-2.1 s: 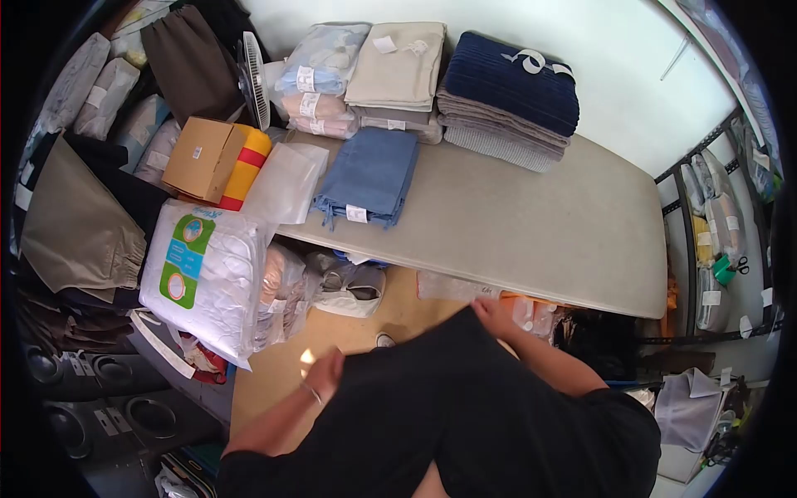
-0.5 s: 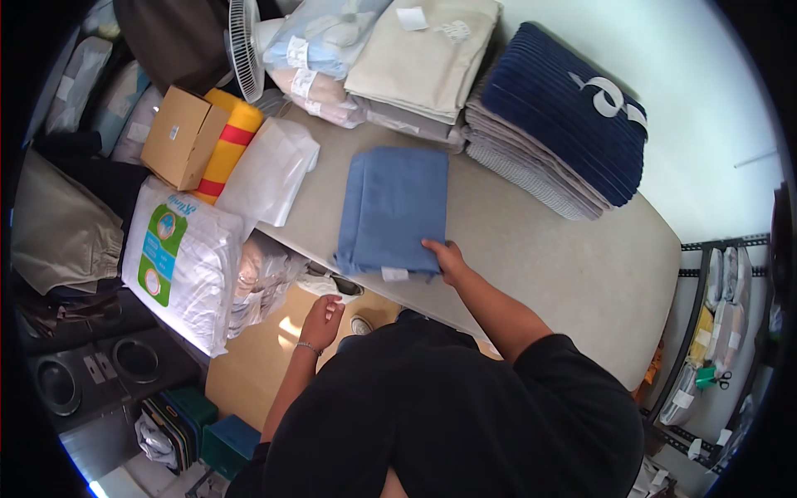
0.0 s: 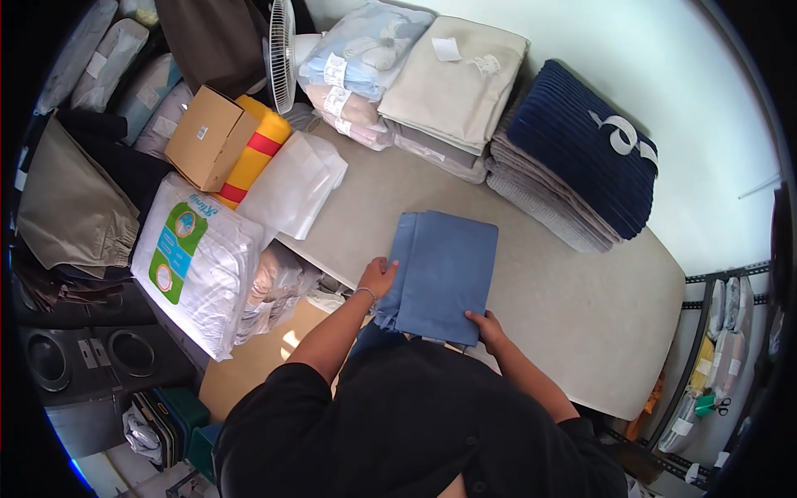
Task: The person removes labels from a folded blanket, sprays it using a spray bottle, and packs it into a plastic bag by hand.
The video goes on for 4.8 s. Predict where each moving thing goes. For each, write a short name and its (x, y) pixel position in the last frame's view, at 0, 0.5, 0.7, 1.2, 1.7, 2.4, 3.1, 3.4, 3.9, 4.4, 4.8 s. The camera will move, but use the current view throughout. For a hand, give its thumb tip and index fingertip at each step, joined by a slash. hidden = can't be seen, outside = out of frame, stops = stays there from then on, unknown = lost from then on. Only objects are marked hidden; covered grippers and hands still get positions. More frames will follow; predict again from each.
folded light blue cloth: (440, 276) (438, 274) (431, 270) (348, 205) (316, 144) stops
translucent white plastic bag: (296, 184) (296, 182) (297, 178) (170, 188) (192, 161) (333, 200) (338, 192) stops
navy ribbed blanket: (583, 147) (583, 147) (583, 147) (583, 147) (583, 147) (583, 147) (583, 147) (582, 150) (571, 148) (609, 202) (665, 277)
stack of folded gray blankets: (548, 204) (548, 204) (548, 204) (548, 204) (548, 204) (548, 204) (548, 204) (543, 205) (536, 211) (573, 257) (627, 307)
small white paper label: (648, 152) (648, 152) (648, 152) (648, 152) (648, 152) (648, 152) (648, 152) (637, 152) (629, 150) (667, 211) (707, 298)
curled white paper label: (620, 133) (620, 133) (620, 133) (620, 133) (620, 133) (620, 133) (620, 133) (600, 126) (585, 122) (630, 178) (692, 277)
left hand: (396, 260)/(379, 253) (318, 215)/(302, 186) (293, 197)/(293, 184) (149, 228)/(152, 221) (156, 199)/(156, 188) (380, 245)/(373, 202) (523, 213)/(510, 205) (492, 179)/(483, 179) (491, 173)/(486, 175) (539, 223)/(534, 215) (611, 279)/(606, 266)
right hand: (467, 308)/(475, 308) (464, 295)/(476, 297) (456, 292)/(471, 288) (358, 227)/(384, 220) (348, 221)/(366, 212) (523, 345)/(534, 340) (590, 256)/(600, 252) (584, 245)/(598, 243) (584, 245)/(587, 236) (606, 295)/(611, 286) (639, 350)/(641, 347)

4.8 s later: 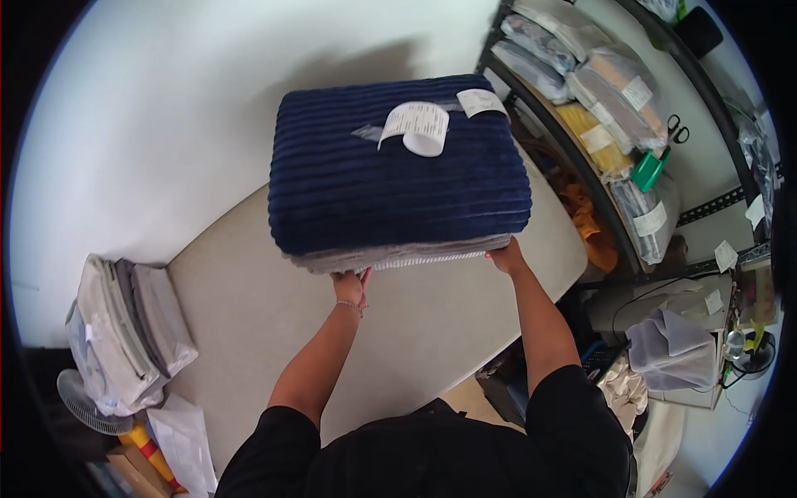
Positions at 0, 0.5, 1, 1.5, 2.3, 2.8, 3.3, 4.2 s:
navy ribbed blanket: (398, 168) (468, 114) (476, 113) (478, 110) (300, 320) (307, 352) stops
stack of folded gray blankets: (398, 256) (457, 191) (462, 176) stops
small white paper label: (481, 102) (551, 84) (554, 86) (556, 83) (366, 297) (326, 352) (359, 345) (539, 333)
curled white paper label: (417, 127) (501, 76) (509, 78) (509, 74) (298, 340) (296, 399) (296, 399) (299, 392)
left hand: (349, 260)/(335, 253) (400, 181)/(387, 182) (369, 77)/(381, 104) (394, 77)/(406, 96) (224, 382)/(232, 355) (282, 443)/(268, 429) (296, 429)/(278, 407) (291, 399)/(276, 379)
right hand: (486, 245)/(486, 235) (519, 211)/(522, 206) (586, 138)/(561, 146) (569, 122)/(552, 129) (401, 339)/(395, 304) (323, 335)/(324, 312) (345, 335)/(356, 320) (536, 306)/(565, 296)

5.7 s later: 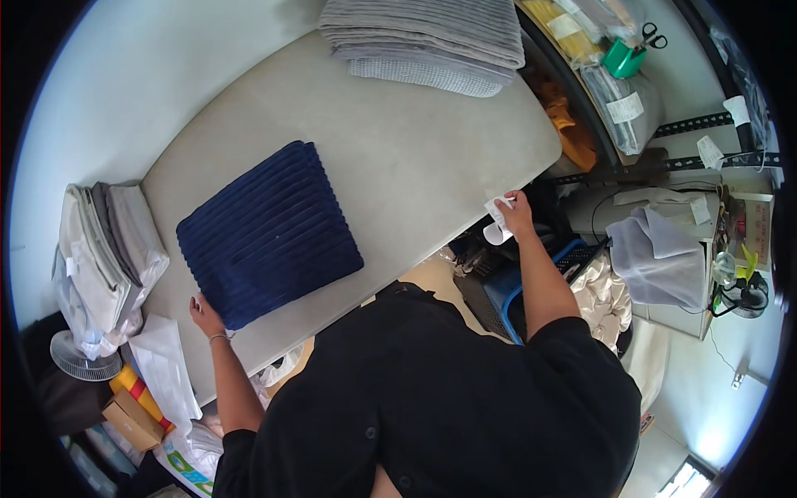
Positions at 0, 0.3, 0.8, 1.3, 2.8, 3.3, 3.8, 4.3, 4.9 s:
navy ribbed blanket: (269, 235) (269, 235) (268, 237) (267, 239) (338, 443) (421, 489) (413, 490) outside outside
curled white paper label: (498, 219) (489, 234) (488, 208) hidden hidden hidden hidden hidden hidden
left hand: (198, 289)/(195, 291) (193, 283)/(206, 284) (191, 269)/(210, 262) (182, 246)/(200, 241) (327, 490)/(334, 476) outside outside outside outside
right hand: (493, 199)/(503, 193) (489, 212)/(500, 211) (486, 186)/(491, 185) (433, 155)/(447, 148) (302, 420)/(311, 423) outside outside/(380, 495) outside/(350, 497) outside

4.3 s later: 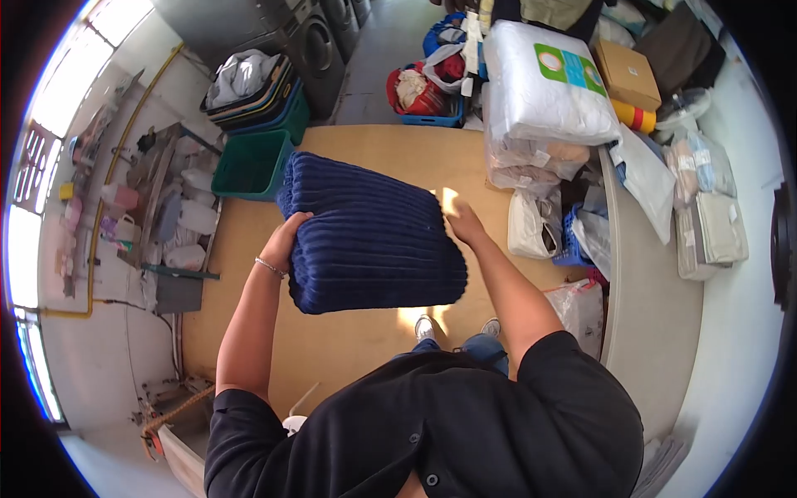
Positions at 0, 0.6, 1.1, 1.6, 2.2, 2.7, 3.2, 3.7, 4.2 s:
navy ribbed blanket: (371, 237) (348, 232) (343, 242) (352, 240) (363, 238) (366, 222) (416, 217) (617, 299) (633, 360)
left hand: (308, 209)/(321, 217) (305, 207)/(314, 207) (295, 215)/(306, 221) (300, 214)/(312, 218) (294, 199)/(307, 212) (281, 178)/(295, 182) (377, 145)/(393, 149) (630, 223)/(623, 231) (660, 301)/(658, 292)
right hand: (437, 210)/(443, 205) (382, 189)/(385, 159) (356, 244)/(353, 197) (382, 212)/(391, 181) (418, 199)/(434, 185) (457, 220)/(473, 211) (501, 248)/(475, 254) (651, 355)/(649, 335) (649, 413)/(642, 412)

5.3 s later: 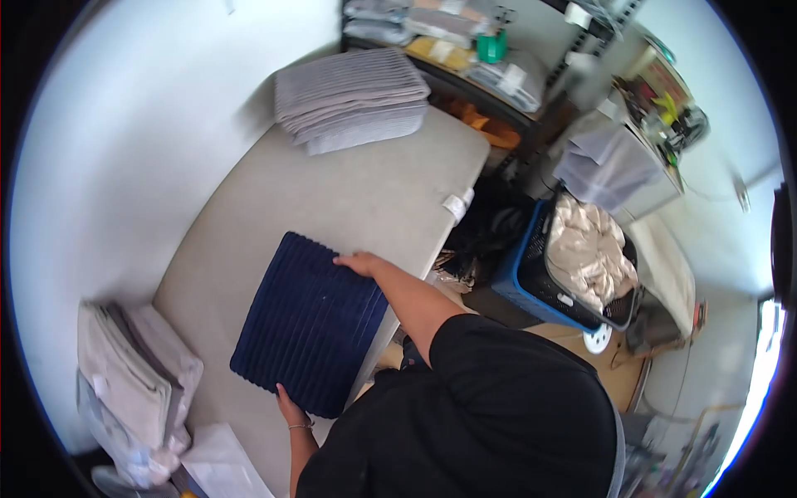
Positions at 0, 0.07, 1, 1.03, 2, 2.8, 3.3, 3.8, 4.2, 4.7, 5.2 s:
navy ribbed blanket: (309, 324) (308, 320) (314, 311) (314, 311) (305, 327) (305, 327) (310, 316) (310, 316) (322, 331) (356, 387) (346, 381)
clear spray bottle with yellow-green trigger: (658, 121) (658, 121) (662, 120) (661, 119) (535, 225) (423, 299) (435, 252) (420, 230) (405, 218) (382, 298) (375, 257)
left hand: (273, 380)/(283, 371) (266, 373)/(275, 365) (319, 353)/(296, 360) (320, 355)/(297, 364) (315, 386)/(316, 384) (302, 465)/(289, 466) (267, 289)/(260, 265) (272, 295)/(266, 272) (342, 384)/(324, 360) (402, 432)/(396, 419) (386, 418)/(379, 401)
right hand: (333, 260)/(343, 254) (341, 264)/(351, 268) (660, 119)/(671, 125) (661, 116)/(673, 123) (536, 204)/(519, 189) (392, 307)/(379, 311) (421, 252)/(399, 255) (404, 232)/(385, 235) (382, 225)/(366, 235) (372, 321)/(366, 331) (357, 274)/(347, 284)

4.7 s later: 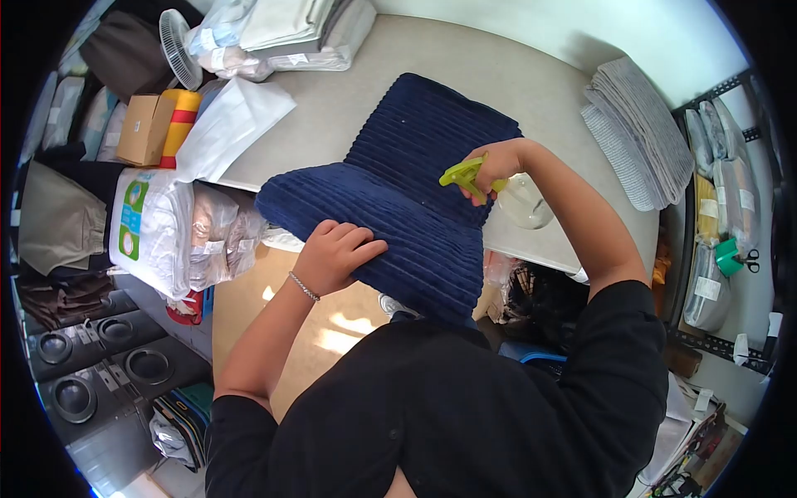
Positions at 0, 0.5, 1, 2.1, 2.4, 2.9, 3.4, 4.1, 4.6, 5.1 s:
navy ribbed blanket: (398, 199) (408, 182) (451, 143) (442, 144) (441, 144) (436, 148) (422, 144) stops
clear spray bottle with yellow-green trigger: (511, 195) (538, 185) (590, 200) (597, 207) stops
left hand: (362, 256)/(382, 241) (381, 229)/(404, 212) (460, 100)/(476, 90) (398, 78)/(389, 78) (395, 75)/(384, 79) (364, 119)/(369, 135) (329, 130)/(340, 143) (293, 246)/(287, 259) (298, 290)/(297, 306) unknown
right hand: (486, 189)/(470, 189) (519, 169)/(502, 164) (591, 190)/(607, 177) (518, 125)/(527, 130) (520, 122)/(531, 130) (504, 168)/(501, 187) (525, 180)/(533, 191) (718, 243)/(721, 256) (720, 248)/(732, 267) unknown

